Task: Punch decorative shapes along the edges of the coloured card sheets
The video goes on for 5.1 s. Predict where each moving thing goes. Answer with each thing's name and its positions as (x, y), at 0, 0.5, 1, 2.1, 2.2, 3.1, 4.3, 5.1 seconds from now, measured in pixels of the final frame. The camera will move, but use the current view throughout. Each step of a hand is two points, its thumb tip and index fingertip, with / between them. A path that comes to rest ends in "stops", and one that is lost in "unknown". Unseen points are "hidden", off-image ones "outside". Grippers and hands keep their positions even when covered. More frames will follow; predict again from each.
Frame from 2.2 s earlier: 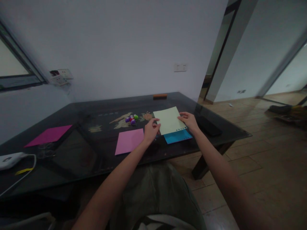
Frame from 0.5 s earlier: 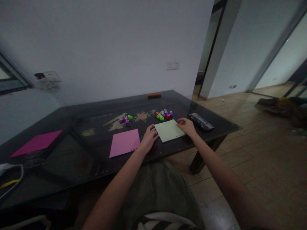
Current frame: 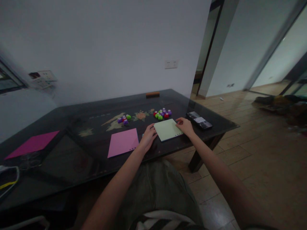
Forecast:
light pink card sheet: (123, 142) (123, 142) (123, 142) (123, 142) (123, 142) (123, 141) (123, 121) (142, 105)
left hand: (157, 130)/(155, 124) (157, 130)/(155, 125) (141, 126)/(143, 122) (123, 138)/(122, 131) (123, 138)/(122, 131) (117, 131)/(116, 130) (117, 127)/(116, 131) (116, 127)/(118, 130)
right hand: (177, 125)/(176, 122) (177, 126)/(176, 122) (178, 123)/(177, 121) (130, 138)/(131, 128) (130, 138)/(131, 129) (131, 136)/(131, 130) (131, 127)/(133, 127) (144, 113)/(146, 113)

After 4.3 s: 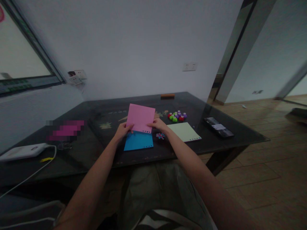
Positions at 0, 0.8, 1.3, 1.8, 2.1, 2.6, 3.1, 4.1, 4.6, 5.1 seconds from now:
light pink card sheet: (141, 118) (159, 105) (164, 108) (163, 111) (162, 111) (162, 111) (162, 112) (164, 109) stops
red craft punch: (140, 117) (140, 117) hidden hidden hidden (135, 120) (134, 122) (153, 126) stops
left hand: (134, 124)/(132, 128) (133, 124)/(135, 127) (144, 116)/(144, 112) (145, 118)/(144, 116) (142, 121)/(142, 117) (135, 122)/(138, 119) (135, 124)/(135, 120) (158, 127)/(158, 123) stops
right hand: (147, 125)/(148, 126) (160, 113)/(162, 114) (166, 117)/(166, 118) (165, 119)/(165, 119) stops

